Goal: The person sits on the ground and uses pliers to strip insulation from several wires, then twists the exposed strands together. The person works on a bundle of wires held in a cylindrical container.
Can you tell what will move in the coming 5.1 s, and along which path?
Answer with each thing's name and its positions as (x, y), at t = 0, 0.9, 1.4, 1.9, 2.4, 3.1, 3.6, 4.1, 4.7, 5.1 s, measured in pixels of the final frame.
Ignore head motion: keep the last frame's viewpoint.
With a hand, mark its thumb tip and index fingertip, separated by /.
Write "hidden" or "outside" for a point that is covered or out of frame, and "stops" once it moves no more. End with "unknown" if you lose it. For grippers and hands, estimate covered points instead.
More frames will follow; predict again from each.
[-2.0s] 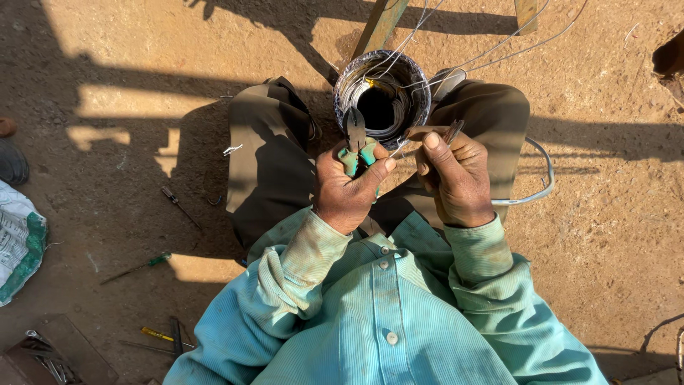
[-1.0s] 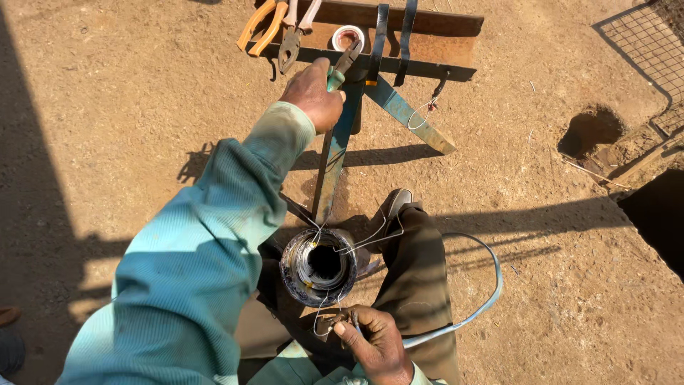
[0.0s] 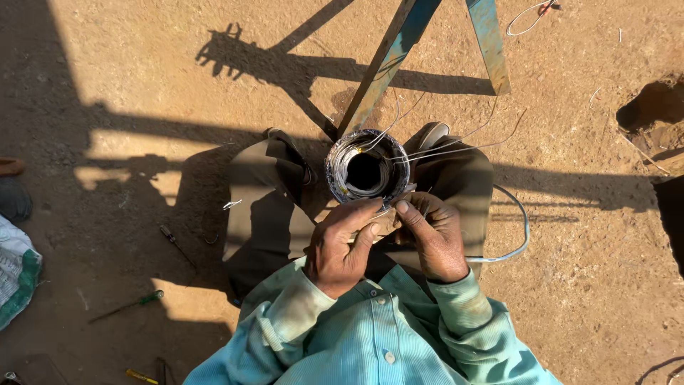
grey electrical cable: (526, 240) (502, 253) (506, 252) (511, 248) (498, 251) (505, 242) (504, 248) (505, 251) (509, 250) (512, 248)
left hand: (376, 221)/(376, 201) (390, 212)/(394, 206) (382, 207)/(384, 205) (385, 224)/(383, 221) (400, 221)/(405, 216) (390, 217)/(396, 213) (389, 214)/(396, 213) (393, 221)/(396, 220) (393, 224)/(399, 222) (396, 217)/(394, 203)
right hand: (404, 205)/(395, 205) (402, 213)/(398, 194) (392, 233)/(392, 203) (414, 221)/(422, 202) (435, 201)/(436, 183) (401, 222)/(408, 210) (406, 213)/(435, 232) (409, 219)/(405, 212) (402, 220)/(400, 219) (396, 216)/(400, 214)

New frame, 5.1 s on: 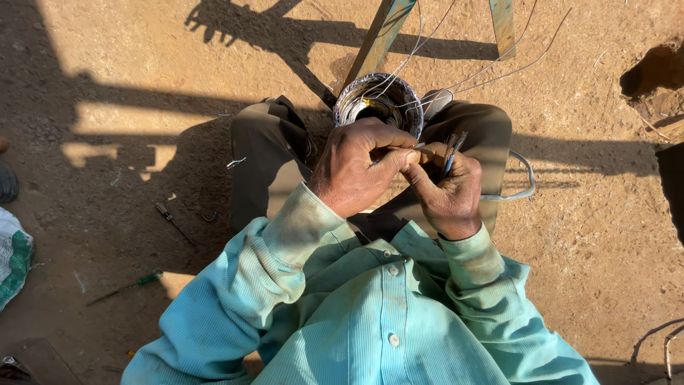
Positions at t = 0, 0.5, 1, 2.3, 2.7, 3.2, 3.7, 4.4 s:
grey electrical cable: (532, 186) (544, 182) (547, 172) (529, 127) (523, 116) (520, 117) (523, 111) (518, 112)
left hand: (409, 156)/(407, 142) (407, 148)/(400, 146) (409, 138)/(400, 140) (390, 154)/(382, 148) (395, 156)/(388, 166) (381, 166)/(379, 157) (390, 159)/(385, 123) (381, 165)/(386, 150)
right hand: (406, 161)/(410, 160) (389, 170)/(397, 159) (395, 161)/(397, 150) (401, 161)/(403, 151) stops

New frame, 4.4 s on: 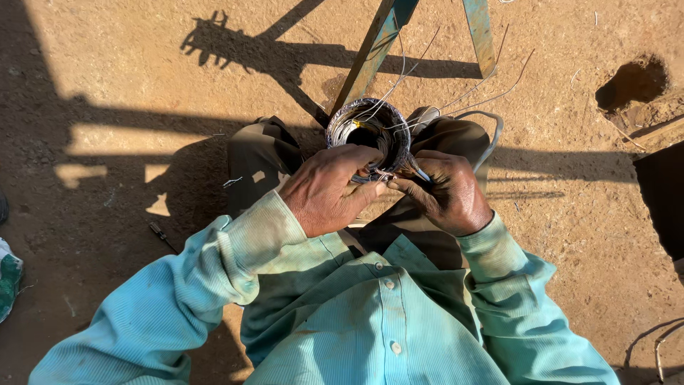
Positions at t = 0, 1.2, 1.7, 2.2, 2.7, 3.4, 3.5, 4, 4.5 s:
pink-handled combination pliers: hidden hidden outside outside outside (316, 193) (328, 188) (327, 151) (330, 128)
grey electrical cable: (497, 134) (503, 130) (522, 128) (504, 137) (498, 128) (510, 140) stops
left hand: (374, 183)/(378, 169) (369, 173)/(369, 163) (406, 85)/(380, 82) outside outside (331, 221)/(338, 202) (329, 215)/(324, 208) (293, 147)/(304, 105) (284, 100)/(315, 64)
right hand: (393, 184)/(397, 173) (389, 176)/(394, 170) (408, 191)/(411, 188) (389, 218)/(393, 213) (398, 172)/(401, 165) (409, 171)/(414, 167) (406, 175)/(410, 169) stops

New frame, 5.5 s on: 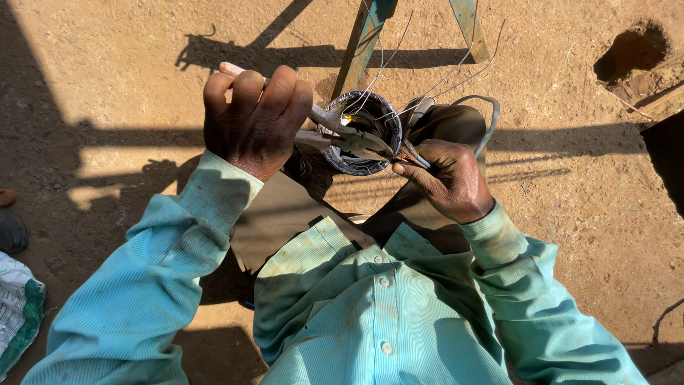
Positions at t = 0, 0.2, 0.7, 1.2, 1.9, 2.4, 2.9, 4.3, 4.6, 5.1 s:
pink-handled combination pliers: (320, 128) (321, 134) (324, 239) (302, 174) (323, 151) (318, 157) (332, 255) (319, 187) (340, 240) (304, 228)
grey electrical cable: (494, 122) (491, 117) (482, 115) (485, 110) (490, 117) (488, 114) (483, 101) (488, 107) (490, 94) (496, 99)
left hand: (289, 101)/(294, 93) (297, 106)/(289, 101) (301, 274)/(294, 284) (271, 193)/(269, 150) (288, 147)/(289, 104) (281, 156)/(268, 147) (315, 297)/(312, 312) (289, 209)/(275, 192) (326, 272)/(333, 287) (301, 261)/(293, 253)
right hand: (398, 168)/(401, 162) (398, 170)/(403, 159) (392, 197)/(385, 176) (402, 171)/(398, 159) (399, 173)/(405, 170) (404, 175)/(398, 158) (400, 211)/(385, 184) (411, 188)/(400, 167) (415, 206)/(400, 178) (412, 183)/(410, 172)

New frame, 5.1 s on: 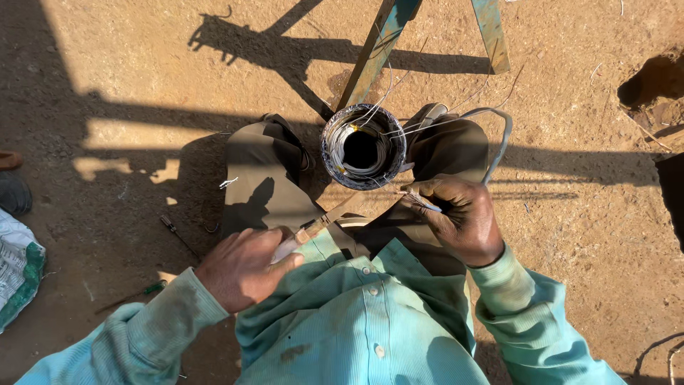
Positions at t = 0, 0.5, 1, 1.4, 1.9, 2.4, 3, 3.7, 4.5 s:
pink-handled combination pliers: (297, 240) (316, 194) (318, 198) (316, 203) (326, 242) (325, 254) (317, 178) (320, 179) (314, 214)
grey electrical cable: (507, 134) (493, 150) (491, 153) (490, 152) (497, 138) (495, 137) (497, 144) (502, 143) (496, 142)
left hand: (293, 268)/(285, 258) (278, 207)/(290, 161) (291, 204)/(278, 189) (281, 209)/(270, 197) (308, 278)/(298, 274) (315, 280)/(302, 297) (283, 189)/(284, 144) (283, 180)/(283, 142) (283, 235)/(271, 215)
right hand: (410, 207)/(410, 195) (400, 208)/(399, 197) (398, 215)/(397, 191) (403, 214)/(400, 201) (399, 220)/(397, 210) (397, 222)/(391, 207) (402, 197)/(401, 185) (404, 197)/(398, 183) (400, 212)/(400, 197)

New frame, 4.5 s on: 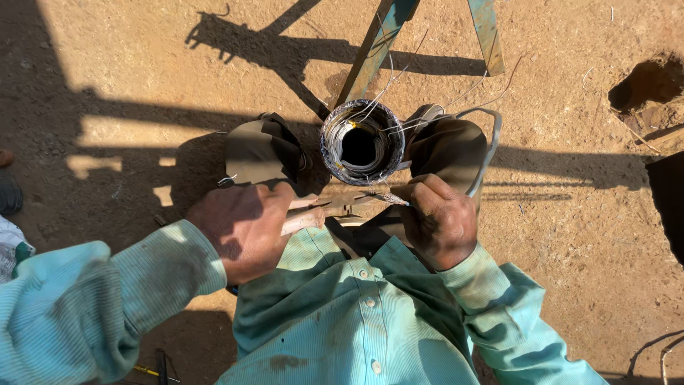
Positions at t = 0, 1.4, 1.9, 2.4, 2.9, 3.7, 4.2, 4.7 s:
green-handled cutting pliers: hidden outside outside (309, 234) (317, 234) (320, 238) (308, 231) (290, 124)
pink-handled combination pliers: (313, 210) outside stops
grey electrical cable: (495, 137) (493, 154) (496, 151) (455, 178) (454, 187) (455, 194) (458, 200) (484, 174)
left hand: (282, 230)/(270, 210) outside outside (322, 250)/(312, 233) (332, 250)/(321, 226) (338, 252)/(333, 243) (333, 238)/(338, 244) (312, 140)/(316, 131)
right hand: (400, 206)/(400, 191) (385, 236)/(387, 231) (367, 215)/(367, 215) (341, 203)/(340, 202) (340, 213)/(340, 211) (334, 217)/(338, 224) (349, 215)/(348, 208) (363, 236)/(366, 232)

